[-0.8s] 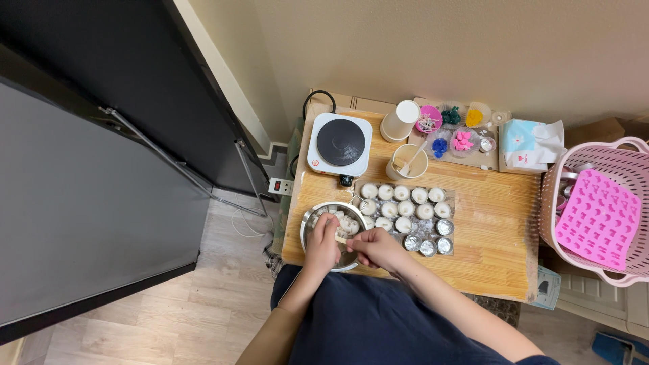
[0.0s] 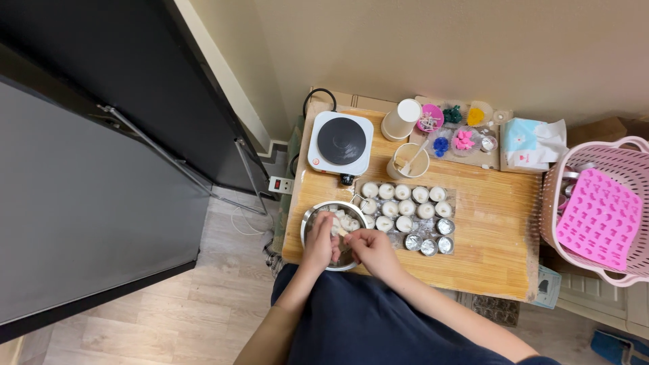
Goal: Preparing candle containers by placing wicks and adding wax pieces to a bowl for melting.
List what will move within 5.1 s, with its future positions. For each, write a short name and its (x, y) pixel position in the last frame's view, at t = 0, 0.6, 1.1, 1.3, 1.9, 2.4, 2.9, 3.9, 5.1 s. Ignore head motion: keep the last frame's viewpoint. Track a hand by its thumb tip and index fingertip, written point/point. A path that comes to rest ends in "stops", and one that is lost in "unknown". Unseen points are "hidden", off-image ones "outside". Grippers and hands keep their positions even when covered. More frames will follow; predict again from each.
left hand: (328, 218)/(336, 219) (317, 213)/(335, 220) (348, 240)/(345, 223) (347, 242)/(342, 222) (340, 238)/(340, 220) (335, 235)/(338, 218) (339, 234)/(336, 218) (332, 235)/(331, 224) (317, 239)/(318, 230)
right hand: (347, 238)/(345, 246) (358, 234)/(354, 236) (351, 236)/(352, 229) (349, 239)/(348, 231) (357, 236)/(351, 226) (357, 236)/(351, 227) (356, 239)/(349, 226) (353, 254)/(349, 242) (353, 245)/(355, 242)

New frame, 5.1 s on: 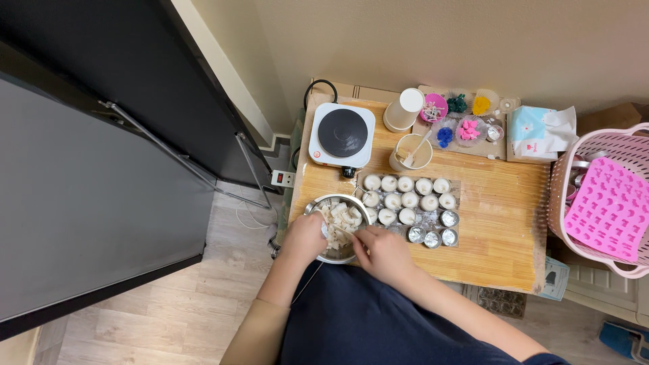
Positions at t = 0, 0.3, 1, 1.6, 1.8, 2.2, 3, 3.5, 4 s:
small aluminum tealight cup: (324, 229) (324, 227) (326, 226) (328, 225) (331, 227) (327, 225) (319, 221) (321, 222) (325, 212)
left hand: (319, 236)/(320, 227) (324, 235)/(326, 221) (327, 229)/(328, 224) (328, 228)/(328, 216) (327, 232)/(329, 217) (327, 221)/(329, 216) (325, 231)/(322, 210) (332, 231)/(324, 210) (335, 224)/(327, 200)
right hand: (355, 242)/(357, 239) (356, 240)/(359, 241) (354, 232)/(355, 235) (361, 233)/(371, 240) (357, 231)/(367, 241) (355, 224)/(367, 241) (360, 225)/(370, 233) (359, 232)/(370, 236) (367, 235)/(376, 243)

